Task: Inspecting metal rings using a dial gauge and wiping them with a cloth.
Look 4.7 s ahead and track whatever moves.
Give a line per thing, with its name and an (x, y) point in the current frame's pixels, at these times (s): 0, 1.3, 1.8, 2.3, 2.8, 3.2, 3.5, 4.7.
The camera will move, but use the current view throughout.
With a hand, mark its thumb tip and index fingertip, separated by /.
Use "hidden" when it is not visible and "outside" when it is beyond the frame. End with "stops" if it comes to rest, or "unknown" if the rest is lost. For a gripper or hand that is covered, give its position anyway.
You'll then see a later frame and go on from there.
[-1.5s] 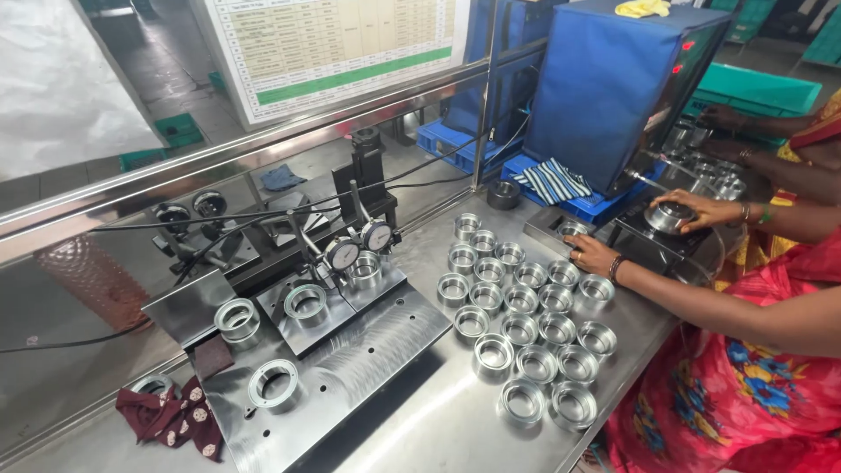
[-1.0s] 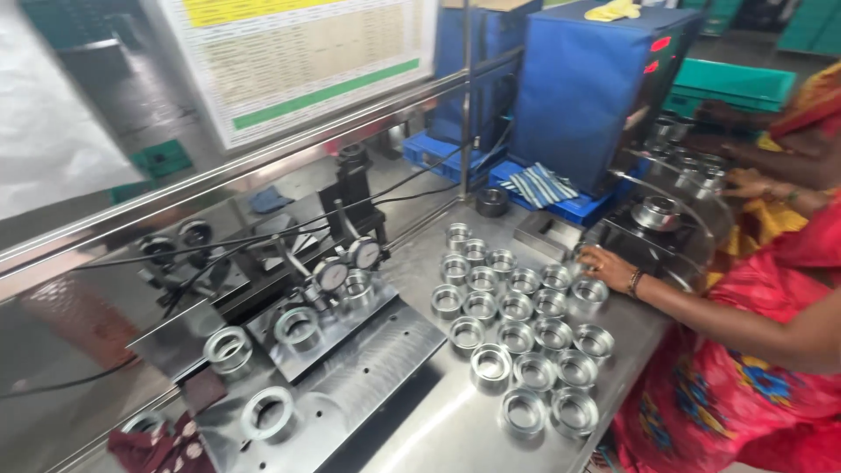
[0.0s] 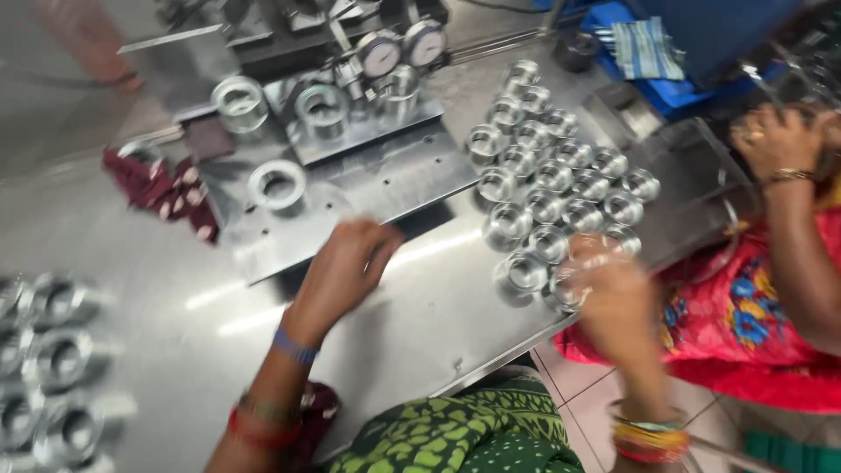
shiny metal ring: (572, 286) (361, 73) (365, 90) (386, 275) (331, 295) stops
shiny metal ring: (523, 272) (523, 272) (523, 272) (466, 232) (366, 94) (360, 54) (392, 113) (380, 338)
shiny metal ring: (507, 223) (507, 223) (507, 223) (507, 223) (507, 223) (507, 223) (483, 212) (374, 69)
left hand: (396, 245)/(393, 241) (372, 279)/(348, 285) (372, 137)/(378, 122) (393, 309)/(391, 295) (349, 296)/(336, 279) (394, 122)/(385, 86) (396, 151)/(390, 138) (392, 120)/(381, 75)
right hand: (570, 271)/(571, 236) (366, 99)/(354, 88) (466, 269)/(472, 247) (469, 248)/(474, 234) (388, 129)/(376, 116) (415, 112)/(406, 94) (470, 231)/(475, 217) (447, 114)/(438, 92)

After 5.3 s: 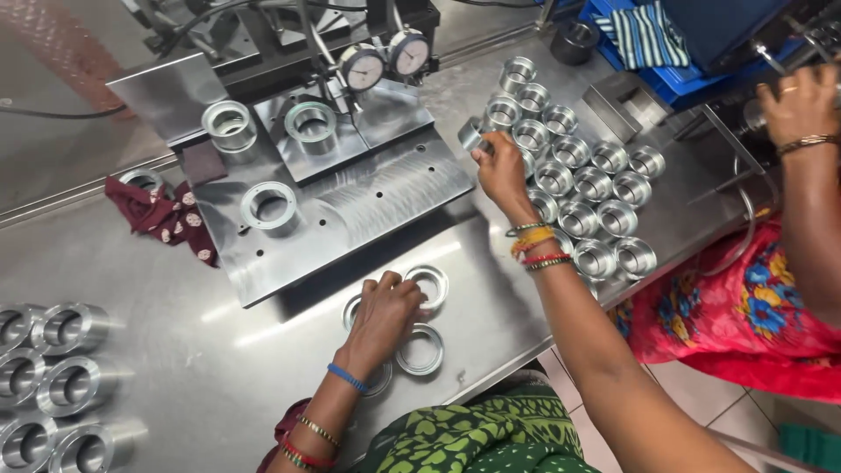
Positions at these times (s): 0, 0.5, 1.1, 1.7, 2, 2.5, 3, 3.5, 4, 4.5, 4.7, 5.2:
shiny metal ring: (424, 286) (347, 340) stops
shiny metal ring: (474, 135) (387, 112) (406, 133) (441, 337) (442, 345) stops
shiny metal ring: hidden hidden (516, 168) (398, 123) (393, 105) (407, 154) (421, 281) (408, 294) (408, 294) (391, 302) (385, 304) hidden
shiny metal ring: hidden hidden hidden (532, 210) (532, 210) (530, 210) (482, 149) (403, 113) (402, 131) (459, 290) (384, 304) (384, 304)
shiny metal ring: hidden hidden hidden hidden hidden hidden hidden hidden hidden (529, 263) (495, 216) (399, 114)
left hand: (420, 316)/(424, 301) (376, 314)/(381, 291) (408, 168)/(410, 161) (457, 337)/(423, 333) (390, 193)/(382, 170) (419, 194)/(419, 178) (433, 304)/(420, 297) (402, 217)/(394, 208) (419, 167)/(410, 149) (460, 318)/(452, 304) (432, 353)/(429, 314) (385, 298)/(390, 271)
right hand: (473, 152)/(478, 139) (409, 138)/(389, 124) (513, 181)/(514, 178) (415, 148)/(405, 137) (404, 130)/(385, 118) (510, 227)/(523, 215) (475, 166)/(477, 153) (415, 139)/(400, 129) (515, 254)/(528, 228) (526, 272)/(536, 265) (497, 238)/(497, 229) (410, 141)/(392, 129)

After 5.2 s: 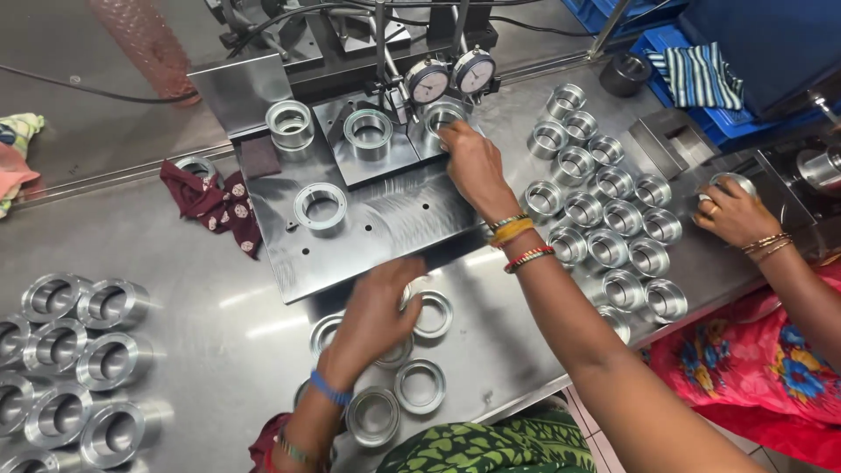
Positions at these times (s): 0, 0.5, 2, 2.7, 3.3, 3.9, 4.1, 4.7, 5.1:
shiny metal ring: (444, 118) (437, 127) (456, 369) stops
shiny metal ring: (566, 246) (564, 248) (441, 135) (463, 325) (461, 311) stops
shiny metal ring: (541, 200) (541, 200) (540, 199) (454, 146) (433, 100) (467, 258) (438, 264) (436, 275) (436, 275)
shiny metal ring: hidden hidden hidden hidden hidden (547, 232) (508, 156) (443, 106) (489, 186)
left hand: (417, 300)/(425, 273) (436, 162)/(446, 134) (446, 173)/(448, 155) (483, 311)/(445, 317) (435, 144)/(441, 107) (474, 284)/(461, 274) (458, 279)/(426, 285) (443, 150)/(440, 126) (484, 219)/(486, 202)
right hand: (454, 147)/(439, 133) (531, 259)/(546, 236) (528, 233)/(536, 210) (466, 169)/(459, 158) (520, 159)/(529, 138) (542, 243)/(550, 235) (506, 188)/(508, 174) (453, 132)/(446, 122) (576, 252)/(594, 238)

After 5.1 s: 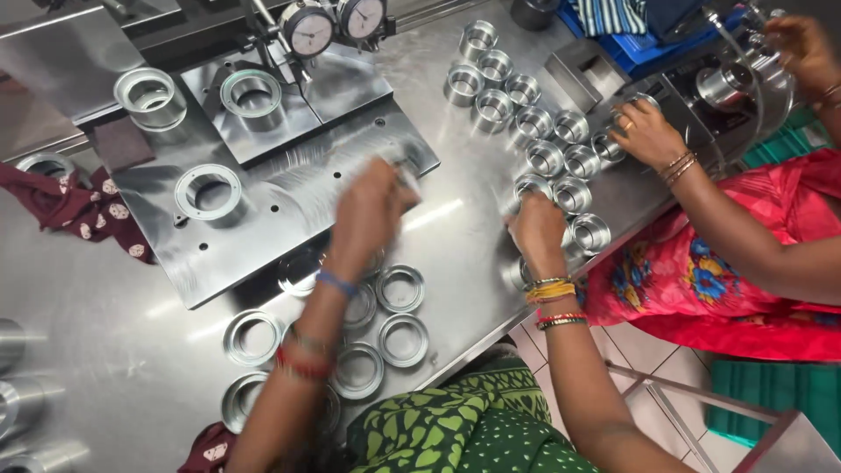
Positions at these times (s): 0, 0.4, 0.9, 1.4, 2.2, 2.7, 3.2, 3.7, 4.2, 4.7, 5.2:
maroon patterned cloth: (210, 449) (210, 449) (210, 449) (210, 449) (210, 449) (210, 449) (210, 449) (210, 449) (210, 449) (210, 449) outside
shiny metal ring: (401, 164) (450, 316) (429, 337) stops
shiny metal ring: (531, 192) (437, 140) (325, 89) (309, 97) (384, 314) stops
shiny metal ring: hidden hidden hidden hidden (539, 291) (495, 261) (355, 97) (328, 99) (400, 261) (344, 313) (344, 313)
left hand: (401, 202)/(399, 183) (459, 342)/(438, 330) (346, 278)/(329, 284) (373, 271)/(363, 270) (441, 327)/(420, 261) (432, 330)/(405, 279) (423, 338)/(394, 312) (415, 332)/(388, 309) (408, 317)/(379, 298) (338, 377)/(324, 359) outside
right hand: (505, 216)/(522, 198) (442, 164)/(444, 148) (347, 110)/(332, 107) (327, 117)/(323, 112) (466, 276)/(443, 256) (496, 270)/(502, 257) (384, 119)/(374, 108) (351, 109)/(344, 99) (426, 239)/(422, 231) (400, 294)/(379, 279) outside/(240, 471)

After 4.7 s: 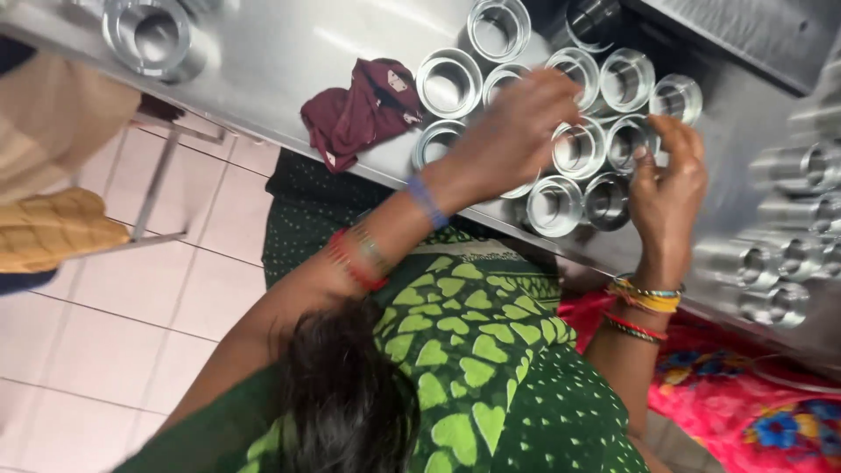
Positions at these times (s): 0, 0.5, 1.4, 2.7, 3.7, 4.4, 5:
maroon patterned cloth: (360, 112) (424, 139) (418, 253) (464, 126) (556, 145) (450, 137) (477, 217)
shiny metal ring: (449, 83) (449, 83) (449, 83) (449, 83) (449, 83) (432, 146) (489, 143)
shiny metal ring: (443, 147) (443, 147) (443, 147) (453, 164) (327, 118) (257, 52) (257, 52)
left hand: (542, 145)/(561, 117) (410, 104)/(404, 96) (404, 187)/(397, 180) (460, 207)/(457, 183) (299, 100)/(318, 66) (456, 161)/(455, 136) (478, 206)/(480, 181)
right hand: (642, 148)/(651, 115) (467, 174)/(485, 102) (477, 296)/(468, 254) (460, 168)/(444, 116) (528, 134)/(549, 100) (476, 153)/(487, 120) (474, 161)/(462, 127)

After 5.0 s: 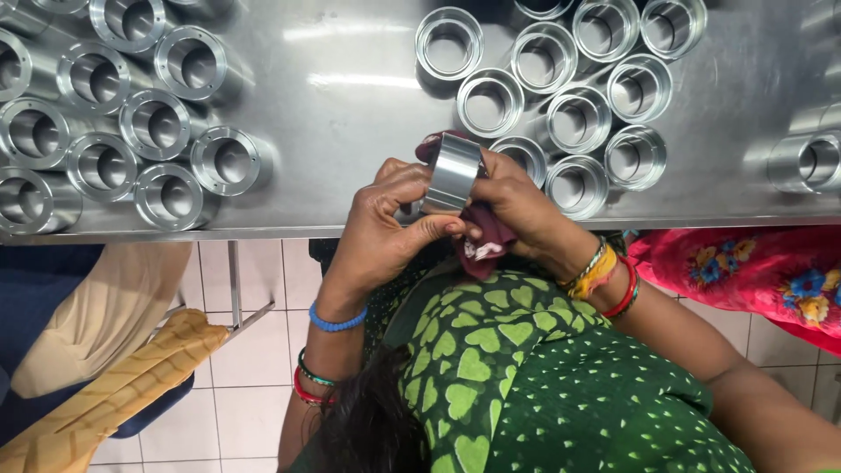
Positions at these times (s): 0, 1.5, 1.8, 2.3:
maroon patterned cloth: (481, 230) (486, 121) (456, 179) (485, 169)
shiny metal ring: (451, 173) (283, 77) stops
shiny metal ring: (449, 43) (419, 129) (457, 176) (458, 169)
left hand: (464, 232)/(460, 207) (425, 167)/(415, 142) (453, 227)/(446, 199) (464, 224)/(455, 191)
right hand: (453, 185)/(433, 156) (476, 160)/(476, 126) (434, 180)/(426, 133) (467, 172)/(458, 121)

